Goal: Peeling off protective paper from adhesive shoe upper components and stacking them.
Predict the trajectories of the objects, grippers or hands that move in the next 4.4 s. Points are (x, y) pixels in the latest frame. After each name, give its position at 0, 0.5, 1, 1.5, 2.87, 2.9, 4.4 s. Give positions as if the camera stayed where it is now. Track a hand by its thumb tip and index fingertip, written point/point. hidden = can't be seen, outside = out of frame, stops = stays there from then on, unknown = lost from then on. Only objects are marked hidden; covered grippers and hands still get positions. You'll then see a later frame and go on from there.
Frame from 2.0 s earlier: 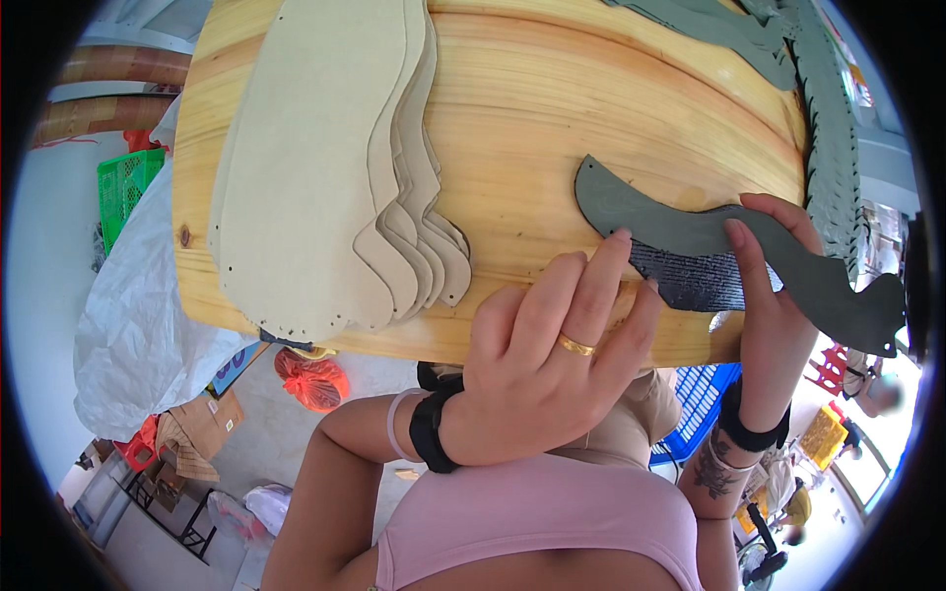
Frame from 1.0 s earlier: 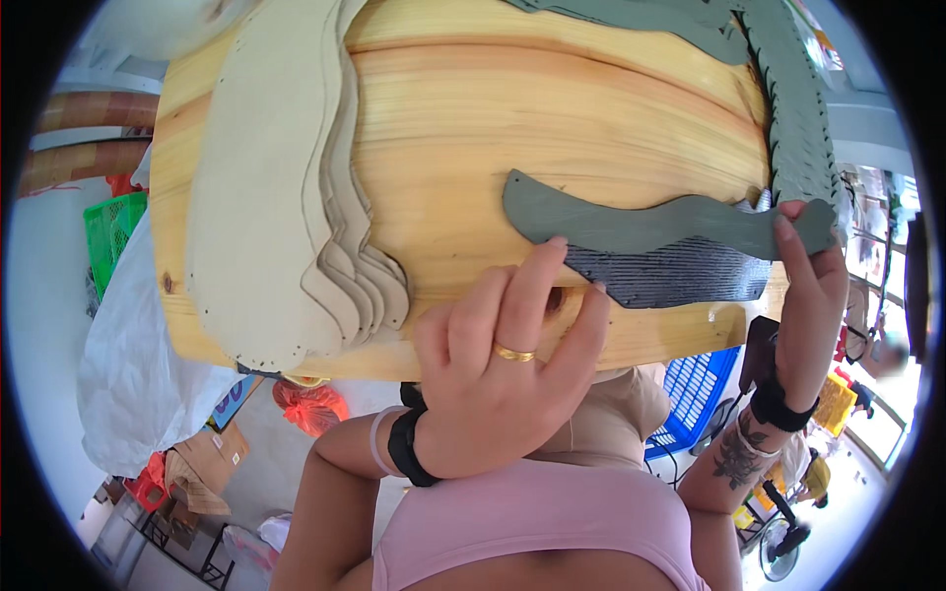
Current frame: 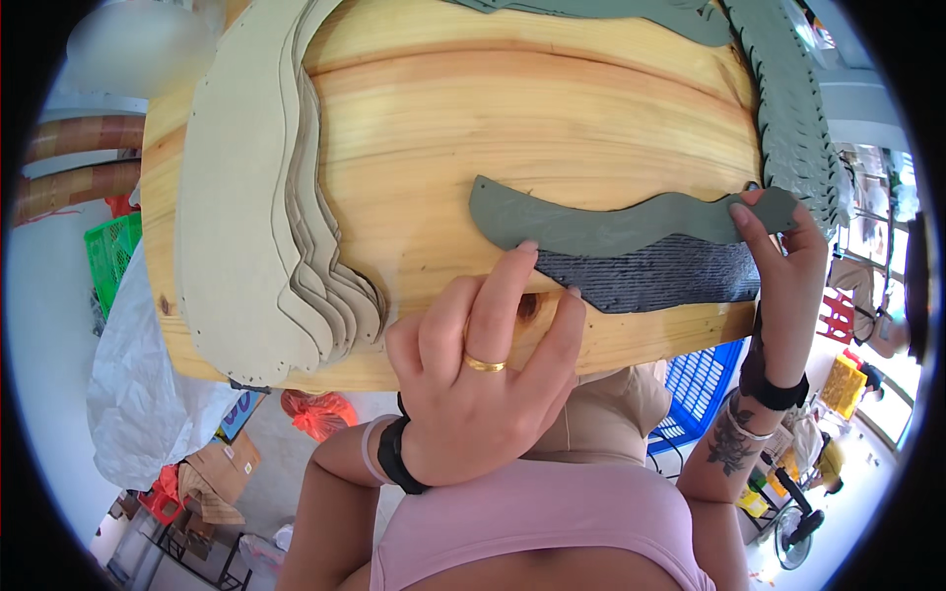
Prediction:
green wavy trim strip: (636, 225) (650, 238) (664, 238) (663, 240) (833, 267) (834, 266) (819, 246)
black adhesive shoe upper piece: (650, 276) (650, 276) (650, 276) (658, 290) (825, 297) (826, 295) (833, 305)
left hand: (544, 342)/(569, 300) (538, 339)/(557, 307) (547, 333)/(544, 304) (550, 332)/(545, 303) (774, 307)/(781, 282) (777, 304)/(783, 280) (784, 281)/(795, 247)
right hand: (739, 212)/(744, 200) (769, 223)/(771, 203) (768, 237)/(763, 214) (759, 235)/(764, 213) (840, 248)/(835, 245) (839, 245)/(833, 242) (774, 220)/(792, 179)

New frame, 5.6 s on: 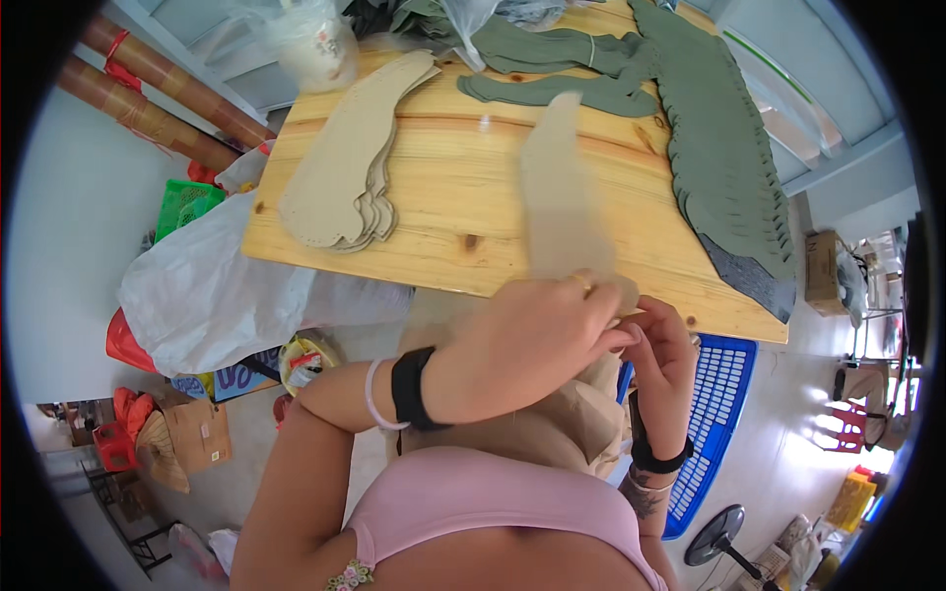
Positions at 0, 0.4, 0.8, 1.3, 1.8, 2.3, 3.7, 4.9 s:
black adhesive shoe upper piece: (563, 210) (590, 239) (601, 221) stops
beige protective backing paper: (563, 210) (587, 239) (601, 221) stops
left hand: (599, 311)/(581, 293) (580, 148)/(575, 132) (671, 293)/(680, 245) (651, 290)/(640, 238) (616, 309)/(616, 264) (618, 318)/(611, 277) (611, 309)/(615, 281) (606, 306)/(608, 287)
right hand: (624, 338)/(627, 308) (656, 331)/(663, 309) (662, 341)/(664, 328) (664, 317)/(675, 300) (648, 313)/(657, 304) (644, 325)/(658, 324) (646, 313)/(654, 312) (642, 313)/(650, 308)

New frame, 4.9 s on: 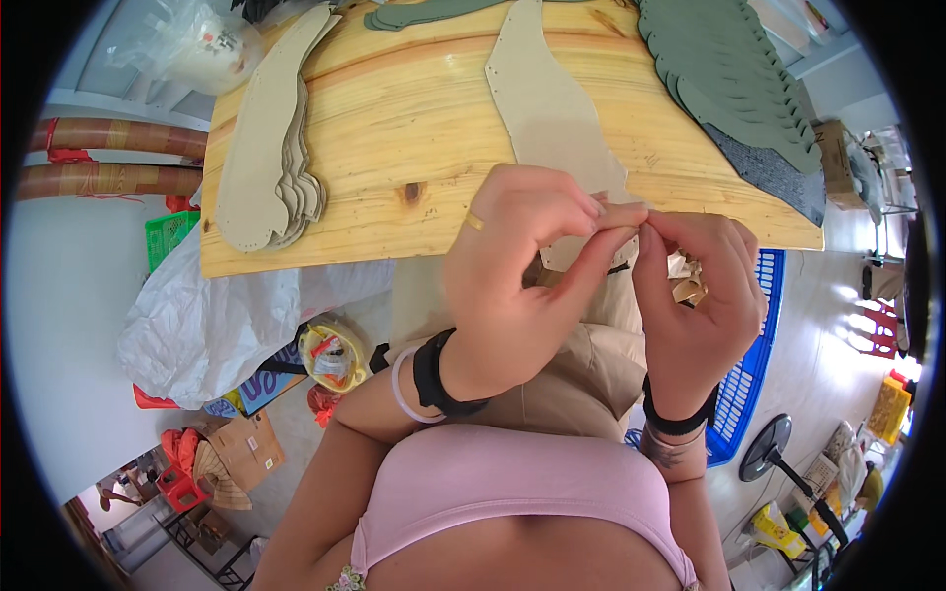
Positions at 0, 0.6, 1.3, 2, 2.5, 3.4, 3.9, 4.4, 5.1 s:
left hand: (594, 236)/(584, 214) (537, 177)/(555, 131) (439, 210)/(512, 124) (496, 291)/(500, 123) (527, 273)/(515, 186) (560, 301)/(553, 278) (563, 293)/(583, 278) (575, 289)/(580, 261) (579, 284)/(594, 259)
right hand: (646, 235)/(654, 229) (670, 253)/(683, 239) (590, 266)/(594, 248) (588, 272)/(597, 253) (614, 265)/(614, 246) (589, 290)/(591, 274) (615, 288)/(621, 279) (628, 295)/(637, 287) (623, 281)/(631, 273)

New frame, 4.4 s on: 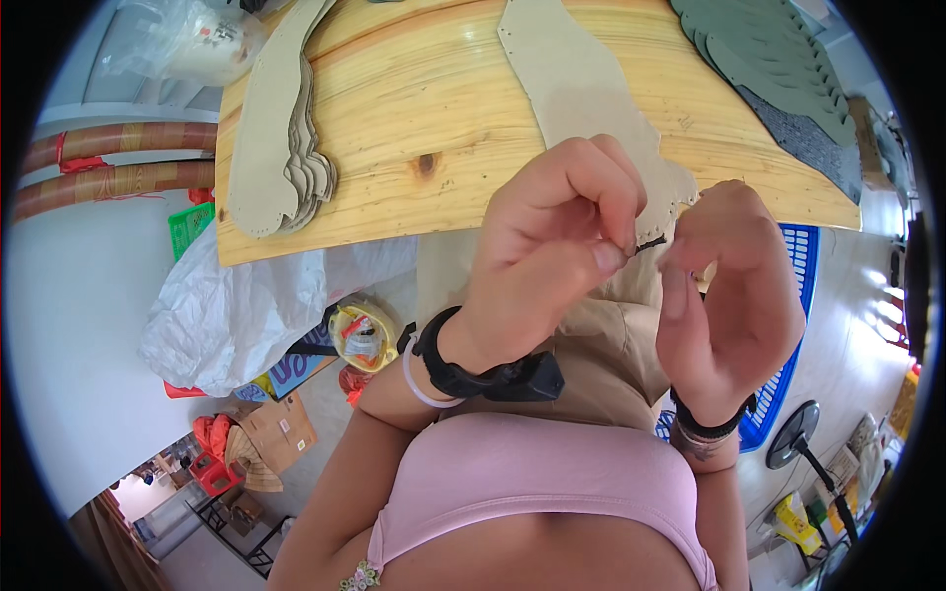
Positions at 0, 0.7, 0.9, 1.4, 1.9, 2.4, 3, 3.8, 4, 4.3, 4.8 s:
left hand: (606, 267)/(612, 235) (611, 260)/(627, 233) (625, 260)/(630, 232) (627, 258)/(627, 228) (616, 257)/(621, 225) (611, 294)/(631, 277) (554, 306)/(603, 317) (520, 292)/(594, 299) (530, 287)/(599, 299) (536, 293)/(600, 298) (558, 271)/(590, 250)
right hand: (666, 274)/(676, 265) (659, 258)/(669, 249) (665, 266)/(674, 258) (673, 284)/(675, 265) (660, 255)/(665, 242) (648, 291)/(638, 271) (636, 305)/(637, 291) (629, 299)/(627, 285) (632, 300)/(635, 290) stops

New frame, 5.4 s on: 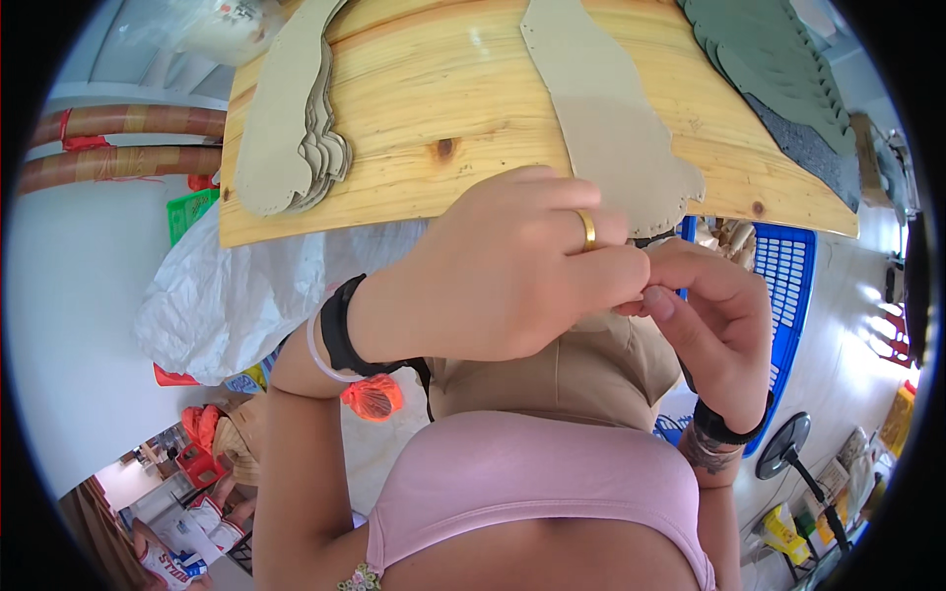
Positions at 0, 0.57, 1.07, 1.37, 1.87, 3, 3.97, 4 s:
black adhesive shoe upper piece: (603, 106) (603, 106) (599, 95) (597, 98) (611, 107) (583, 112) (632, 228) (634, 230)
beige protective backing paper: (603, 106) (603, 106) (599, 95) (597, 98) (611, 107) (583, 112) (651, 183) (652, 182)
left hand: (602, 285)/(610, 273) (581, 302)/(589, 295) (621, 251)/(659, 202) (621, 256)/(661, 201) (641, 257)/(669, 228) (636, 195)/(627, 192) (654, 166)/(629, 159) (647, 161)/(620, 156)
right hand: (645, 295)/(626, 282) (725, 286)/(704, 285) (673, 277)/(655, 260) (659, 246)/(642, 241) (660, 261)/(662, 250) (650, 279)/(633, 274) (659, 271)/(648, 270) (660, 273)/(650, 270)

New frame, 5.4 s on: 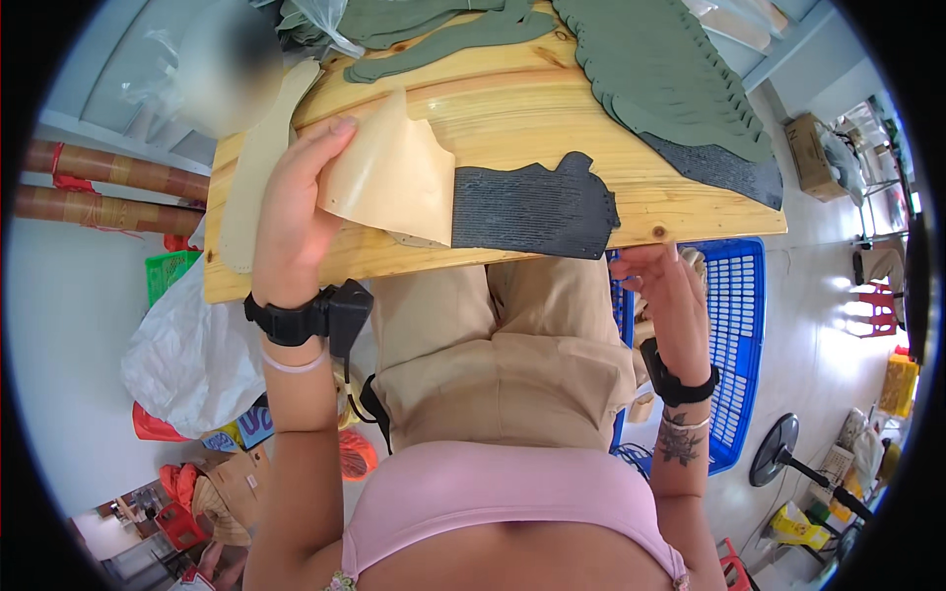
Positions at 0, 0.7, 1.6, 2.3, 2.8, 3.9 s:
black adhesive shoe upper piece: (510, 207) (532, 240) (713, 271) (869, 363) (534, 228) (508, 202)
beige protective backing paper: (396, 174) (427, 225) (522, 203) (705, 371) hidden hidden
left hand: (341, 126)/(364, 128) (393, 195)/(395, 201) (393, 142)/(397, 169) (750, 346)/(757, 329) (564, 410)/(576, 385) (382, 52)/(376, 46)
right hand: (673, 247)/(625, 254) (655, 256)/(622, 253) (803, 335)/(794, 293) (843, 492)/(872, 446) (672, 222)/(671, 210) (661, 200)/(643, 208)

